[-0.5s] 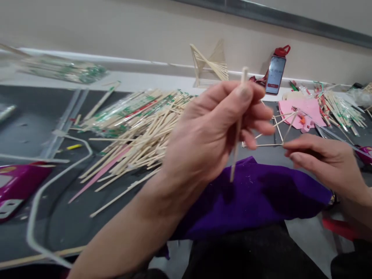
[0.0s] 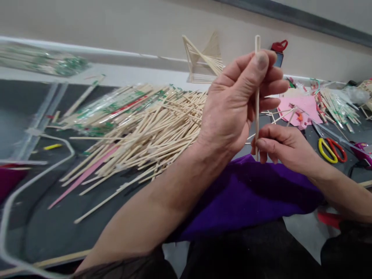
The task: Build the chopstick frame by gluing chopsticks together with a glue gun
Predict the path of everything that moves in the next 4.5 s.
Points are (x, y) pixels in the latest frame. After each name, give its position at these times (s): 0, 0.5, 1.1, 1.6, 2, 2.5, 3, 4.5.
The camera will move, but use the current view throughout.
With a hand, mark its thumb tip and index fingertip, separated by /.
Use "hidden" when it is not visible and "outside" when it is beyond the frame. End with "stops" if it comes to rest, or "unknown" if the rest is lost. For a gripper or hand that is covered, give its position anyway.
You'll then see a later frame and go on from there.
single wooden chopstick: (257, 99) (250, 107) (254, 108) (276, 89) (274, 89) (256, 103) (248, 103) (249, 108)
left hand: (264, 57)/(273, 60) (260, 108)/(259, 115) (265, 113)/(260, 122) (282, 104)/(275, 110) (251, 108)/(255, 112) (237, 212)/(235, 184) (238, 205)/(239, 179) (247, 126)/(250, 120)
right hand: (253, 141)/(257, 151) (259, 137)/(260, 148) (275, 128)/(276, 126) (278, 71)/(274, 77) (298, 24)/(293, 35) (259, 56)/(255, 69) (244, 62)/(244, 78) (247, 91)/(243, 84)

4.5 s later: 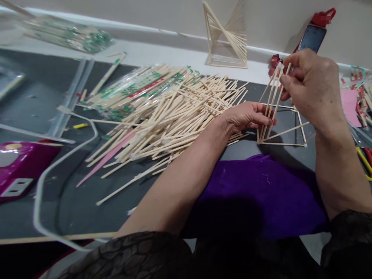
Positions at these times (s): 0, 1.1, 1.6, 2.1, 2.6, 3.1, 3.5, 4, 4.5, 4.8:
right hand: (280, 79)/(277, 70) (282, 87)/(277, 71) (283, 87)/(279, 77) (285, 86)/(279, 72) (282, 89)/(282, 68) (284, 86)/(281, 87) (284, 89)/(281, 98) stops

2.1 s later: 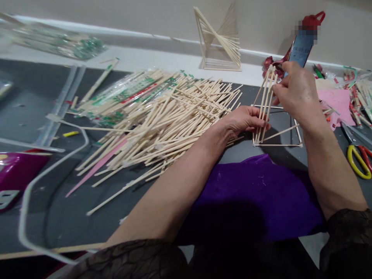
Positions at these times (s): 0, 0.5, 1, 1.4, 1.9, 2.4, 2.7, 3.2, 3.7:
right hand: (277, 88)/(271, 74) (275, 91)/(273, 70) (276, 88)/(274, 89) (276, 91)/(274, 100) (277, 90)/(274, 99) stops

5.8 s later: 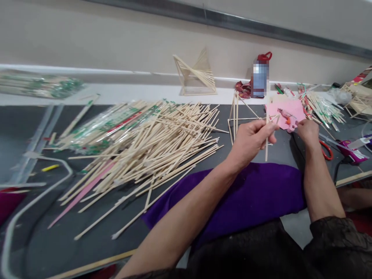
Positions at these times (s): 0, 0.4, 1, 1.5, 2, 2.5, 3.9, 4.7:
single wooden chopstick: (267, 121) (260, 138) (261, 141) (262, 140) (263, 141) (263, 141) (232, 138) (229, 136)
pink hot glue gun: (289, 119) (289, 119) (289, 119) (289, 117) hidden hidden (272, 70) (252, 85)
left hand: (278, 123)/(281, 133) (264, 143)/(267, 149) (266, 144)/(266, 155) (267, 145)/(266, 157) (267, 146)/(267, 157) (267, 147)/(267, 157) (238, 132)/(244, 140) (230, 128)/(241, 134)

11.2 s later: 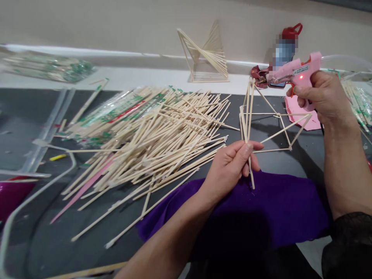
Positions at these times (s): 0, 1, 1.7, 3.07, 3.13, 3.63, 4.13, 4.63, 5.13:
single wooden chopstick: (248, 148) (251, 151) (252, 152) (253, 153) (253, 153) (254, 153) (256, 154) (261, 154) (271, 126)
pink hot glue gun: (299, 75) (297, 76) (297, 77) (308, 76) (316, 74) (339, 112) (328, 114) hidden hidden
left hand: (254, 142)/(264, 149) (258, 147)/(267, 154) (258, 147)/(268, 154) (260, 147)/(269, 154) (260, 147)/(268, 155) (261, 148)/(269, 156) (264, 150)/(271, 157) (268, 153)/(273, 159) (272, 138)/(271, 149)
right hand: (293, 90)/(293, 89) (287, 89)/(292, 87) (291, 90)/(292, 90) (300, 90)/(301, 88) (307, 86)/(308, 84) (331, 118)/(338, 121) (322, 118)/(333, 124) (312, 125)/(307, 131) (273, 118)/(273, 126)

